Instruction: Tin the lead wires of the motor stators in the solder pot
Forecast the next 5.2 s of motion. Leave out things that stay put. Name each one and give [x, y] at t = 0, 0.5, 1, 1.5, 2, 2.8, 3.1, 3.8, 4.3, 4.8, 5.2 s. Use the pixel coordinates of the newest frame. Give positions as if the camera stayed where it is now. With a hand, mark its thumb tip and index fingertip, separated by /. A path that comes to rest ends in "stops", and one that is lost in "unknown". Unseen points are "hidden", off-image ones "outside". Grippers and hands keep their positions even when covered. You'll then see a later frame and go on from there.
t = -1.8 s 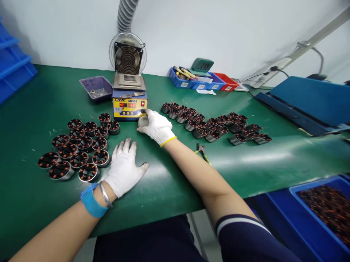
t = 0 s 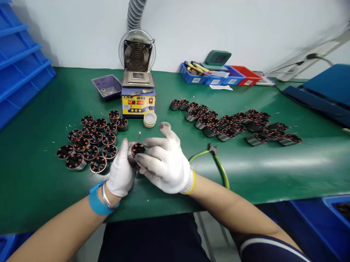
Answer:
copper-wound motor stator: [137, 151] [144, 161] [154, 173] [157, 175] [144, 159] [157, 157] [164, 153] [168, 145] [160, 119] stops
right hand: [140, 166]/[132, 161] [149, 145]/[148, 148] [160, 162]/[156, 165] [160, 162]/[159, 165] [151, 172]/[149, 151] [157, 164]/[155, 147] [162, 162]/[164, 142] [164, 152]/[166, 133] [158, 127]/[161, 116] [155, 122]/[158, 116] [157, 122]/[160, 117]

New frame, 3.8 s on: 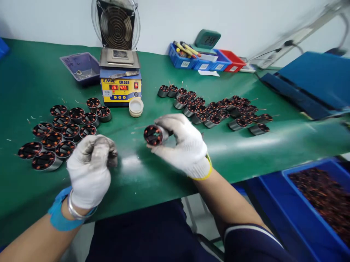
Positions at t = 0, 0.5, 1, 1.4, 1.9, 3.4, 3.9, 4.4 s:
copper-wound motor stator: [154, 135] [147, 106] [144, 104] [145, 104] [147, 105] [108, 24] [116, 35] [123, 77]
left hand: [112, 138]/[114, 151] [145, 160]/[145, 166] [147, 164]/[148, 165] [147, 166]/[148, 166] [149, 167]/[150, 166] [156, 179]/[153, 170] [157, 181]/[154, 171] [157, 177]/[151, 167]
right hand: [150, 142]/[151, 122] [145, 116]/[148, 103] [141, 110]/[145, 103] [143, 110]/[147, 104] [147, 100]/[151, 99] [115, 40]/[113, 37] [112, 36]/[123, 32] [118, 83]/[121, 81]

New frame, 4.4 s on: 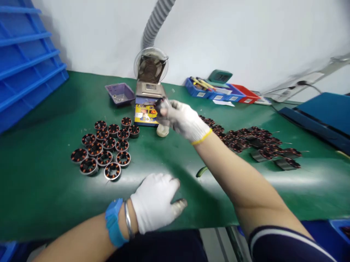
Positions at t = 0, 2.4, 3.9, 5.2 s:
bunch of copper-wound stators: [87, 157] [91, 164] outside hidden
left hand: [186, 201]/[176, 189] [112, 173]/[100, 164] outside unknown

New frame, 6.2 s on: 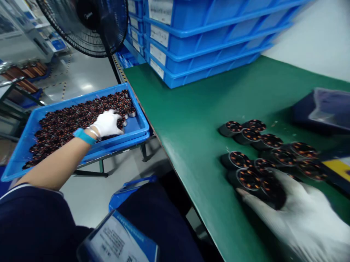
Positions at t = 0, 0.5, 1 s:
bunch of copper-wound stators: [242, 171] [260, 175] [249, 176]
left hand: [124, 130]/[119, 120] [260, 203]/[281, 165] [258, 180]/[266, 169]

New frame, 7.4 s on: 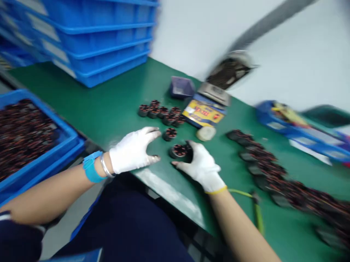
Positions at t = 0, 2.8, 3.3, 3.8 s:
bunch of copper-wound stators: [175, 144] [64, 138] [66, 137] [65, 134]
left hand: [160, 158]/[162, 134] [58, 146]/[67, 149] [60, 145]/[68, 145] [61, 139]/[67, 138]

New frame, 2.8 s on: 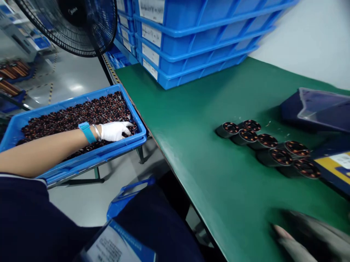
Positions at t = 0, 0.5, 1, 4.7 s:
left hand: [126, 136]/[130, 140] [127, 136]/[130, 137] [129, 130]/[132, 130] [11, 103]/outside

